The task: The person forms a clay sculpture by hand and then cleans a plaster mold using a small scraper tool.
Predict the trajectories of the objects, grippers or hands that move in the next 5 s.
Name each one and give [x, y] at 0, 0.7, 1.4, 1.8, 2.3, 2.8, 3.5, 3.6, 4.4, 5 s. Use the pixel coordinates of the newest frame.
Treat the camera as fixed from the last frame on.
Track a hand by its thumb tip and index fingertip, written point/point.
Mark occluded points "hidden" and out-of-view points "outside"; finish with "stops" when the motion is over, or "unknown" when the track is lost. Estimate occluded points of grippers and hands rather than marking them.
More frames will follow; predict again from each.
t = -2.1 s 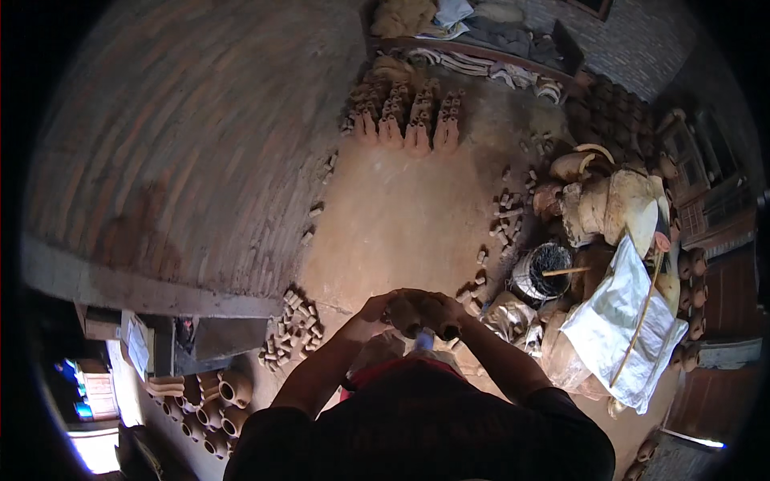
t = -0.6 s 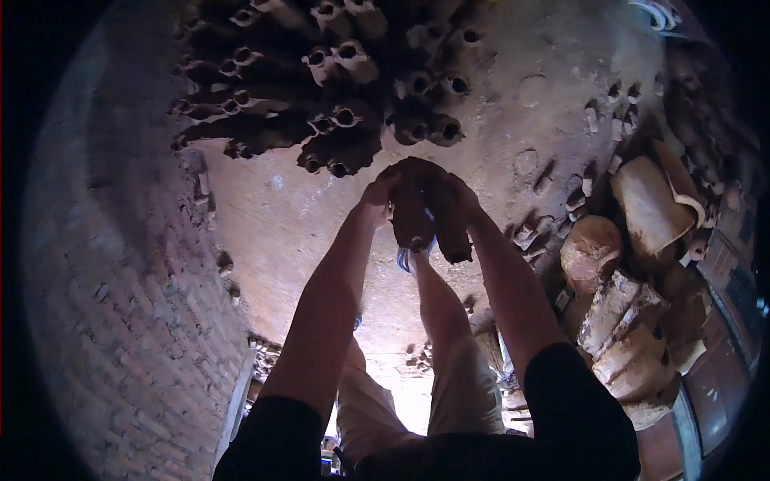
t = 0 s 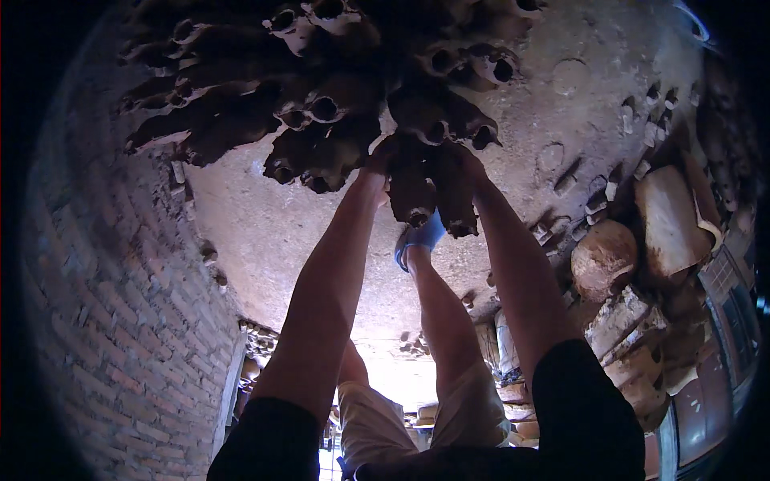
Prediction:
left hand: [394, 133]/[404, 138] [386, 144]/[406, 145] [316, 318]/[319, 309] outside/[384, 473] outside outside outside outside outside/[387, 480] [414, 444]/[410, 443]
right hand: [450, 141]/[436, 143] [464, 136]/[452, 132] [468, 363]/[463, 365] [365, 450]/[381, 436] outside outside outside outside [342, 447]/[340, 446] [345, 452]/[342, 450]

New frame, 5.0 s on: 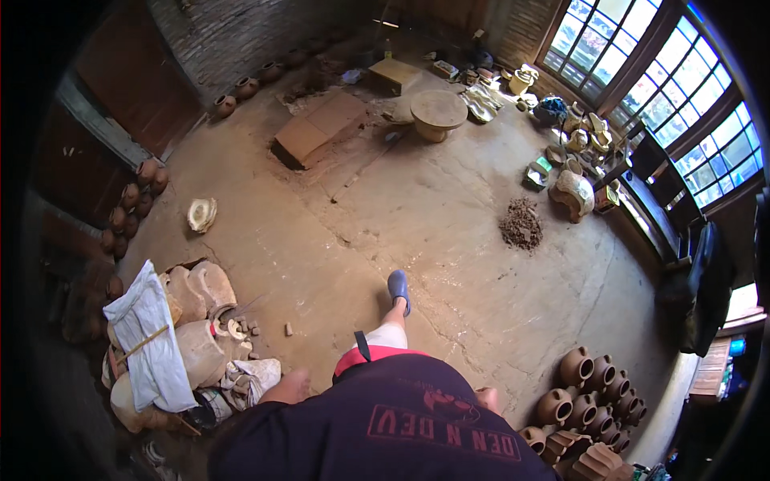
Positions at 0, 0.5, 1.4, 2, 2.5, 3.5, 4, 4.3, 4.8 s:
left hand: [309, 367]/[312, 377] [417, 164]/[410, 166] [377, 135]/[378, 138] [373, 56]/[372, 57] [393, 26]/[393, 28] [447, 10]/[442, 10] [453, 70]/[453, 72] [459, 78]/[460, 81] [465, 73]/[467, 76]
right hand: [473, 391]/[476, 395] [516, 273]/[516, 282] [484, 106]/[486, 110] [448, 73]/[452, 79] [438, 40]/[438, 44] [415, 17]/[414, 17] [440, 75]/[438, 76] [442, 86]/[443, 87] [443, 81]/[443, 82]

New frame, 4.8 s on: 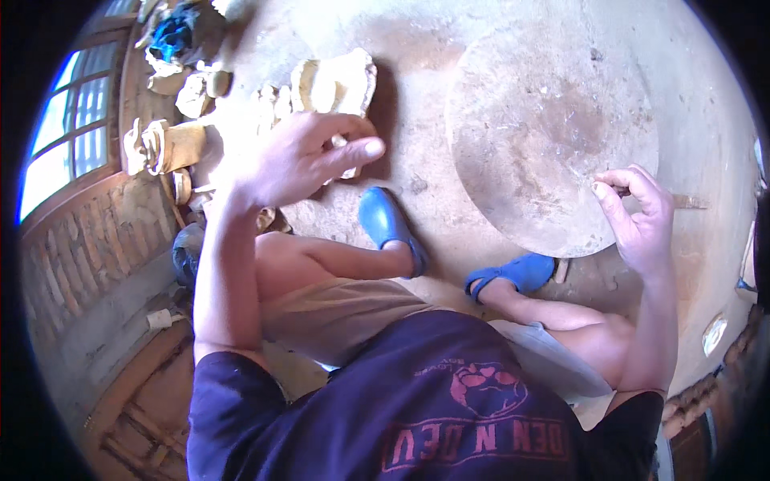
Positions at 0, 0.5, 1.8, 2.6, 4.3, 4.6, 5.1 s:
white plaster mold half: [336, 96] [336, 96] [355, 108] [510, 84] [591, 146] stops
small light-blue scraper: [607, 211] [607, 211] [607, 211] [607, 214] [643, 182] [641, 182] [618, 191]
left hand: [381, 148]/[365, 145] [264, 136]/[260, 138] [333, 116]/[333, 115] [388, 76]/[414, 35] [483, 185]/[496, 74] [480, 201]/[502, 84] [490, 204]/[506, 89]
right hand: [602, 187]/[603, 182] [562, 261]/[564, 252] [676, 310]/[680, 306] [605, 223]/[602, 232] [639, 186]/[636, 190] [639, 185]/[636, 191] [615, 197]/[617, 191]

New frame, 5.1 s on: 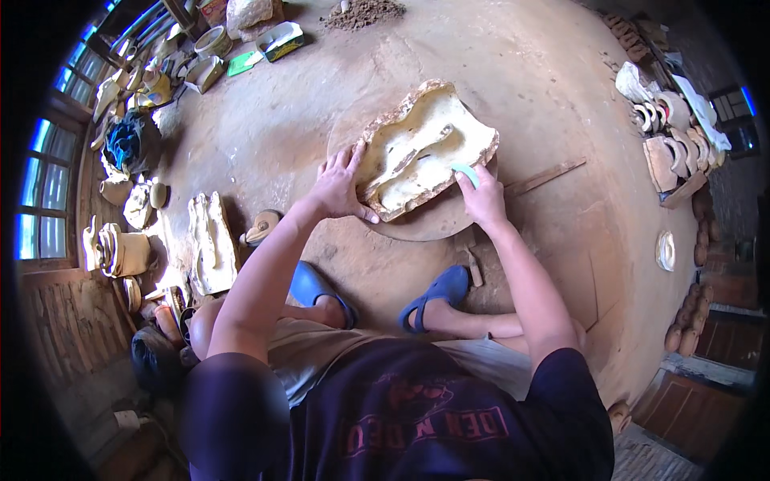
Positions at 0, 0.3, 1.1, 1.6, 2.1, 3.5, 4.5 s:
small light-blue scraper: [464, 173] [441, 188] [441, 248] [445, 143] [441, 186] [391, 118] [409, 265]
left hand: [375, 222]/[361, 142] [382, 224]/[364, 146] [385, 236]/[381, 168] [412, 233]/[385, 170] [398, 230]/[378, 163] [371, 178]/[372, 175] [354, 158]/[359, 156]
right hand: [460, 175]/[463, 173] [437, 191]/[445, 186] [434, 257]/[444, 258] [439, 145]/[450, 145] [436, 191]/[445, 188] [384, 124]/[394, 110] [409, 274]/[418, 265]

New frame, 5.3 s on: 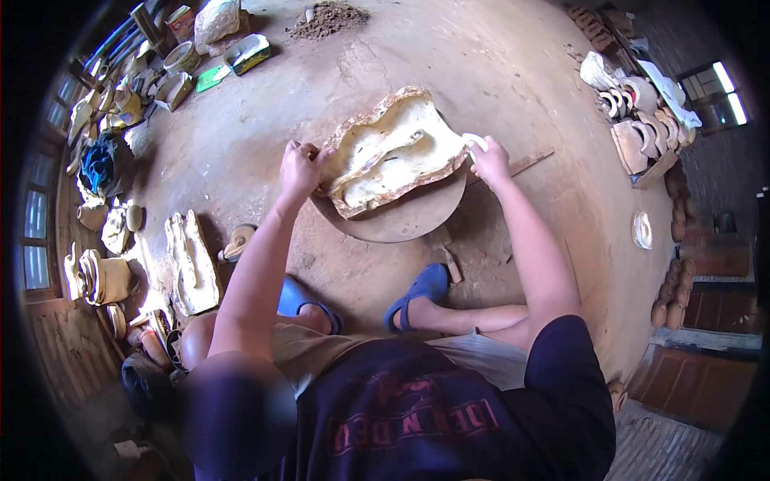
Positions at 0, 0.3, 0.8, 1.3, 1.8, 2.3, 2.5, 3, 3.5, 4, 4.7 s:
small light-blue scraper: [474, 142] [444, 182] [379, 297] [369, 306] stops
brown cloth dusting pouch: [239, 242] [239, 242] [239, 242] [239, 242] [239, 242] [239, 242] [239, 242] [236, 255] [290, 229] [341, 227] [417, 226]
left hand: [330, 152]/[315, 154] [334, 145]/[315, 147] [164, 241]/[168, 229] [257, 299]/[253, 292] [238, 260]/[238, 260] [234, 266]/[236, 261] [227, 257]/[228, 252] [236, 247]/[235, 243] [295, 245]/[296, 227] [335, 209]/[331, 204] [406, 194]/[407, 209]
right hand: [471, 143]/[476, 147] [437, 178]/[441, 178] [375, 296]/[374, 286] [378, 282]/[370, 275] [379, 311]/[379, 304] [358, 307]/[358, 297] [364, 307]/[365, 298] [344, 300]/[347, 293] [302, 214]/[286, 220] [343, 246]/[349, 205] [413, 224]/[422, 209]

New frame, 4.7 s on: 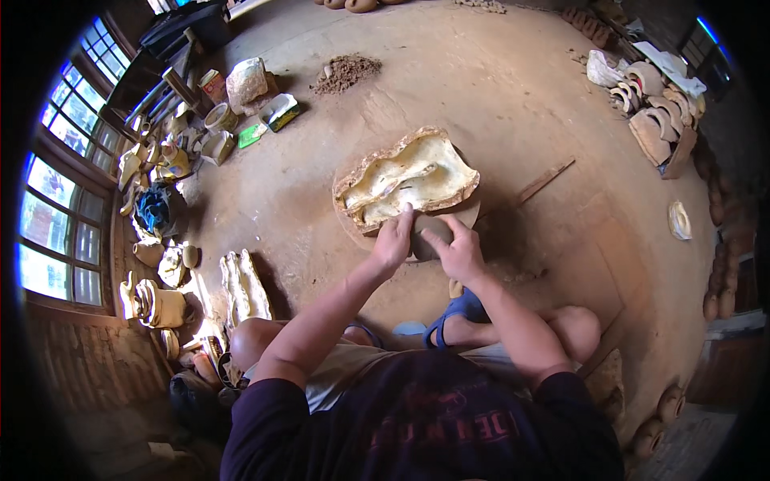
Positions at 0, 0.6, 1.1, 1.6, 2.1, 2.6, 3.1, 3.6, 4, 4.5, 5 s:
white plaster mold half: [405, 178] [405, 178] [409, 180] [412, 180] [414, 183] [411, 183] [407, 185] [389, 173] [389, 173] [400, 180] [393, 176]
brown cloth dusting pouch: [431, 237] [419, 226] [441, 194] [460, 137] [435, 163] [436, 148] [429, 201] [430, 219] [425, 225] [434, 177] [411, 178]
left hand: [417, 210]/[423, 225] [419, 212]/[414, 212] [368, 184]/[351, 170] [372, 204]/[350, 188] [378, 211]/[367, 210] [395, 225]/[383, 225] [410, 231]/[396, 235] [438, 228]/[436, 230] [415, 195]/[413, 220] [360, 174]/[340, 160] [361, 181]/[340, 167]
right hand: [424, 233]/[433, 222] [426, 221]/[425, 217] [445, 189]/[451, 180] [463, 142]/[473, 135] [440, 169]/[451, 161] [442, 156]/[454, 152] [443, 211]/[450, 204] [456, 219]/[456, 217] [440, 237]/[443, 210] [454, 193]/[462, 181] [427, 200]/[434, 196]

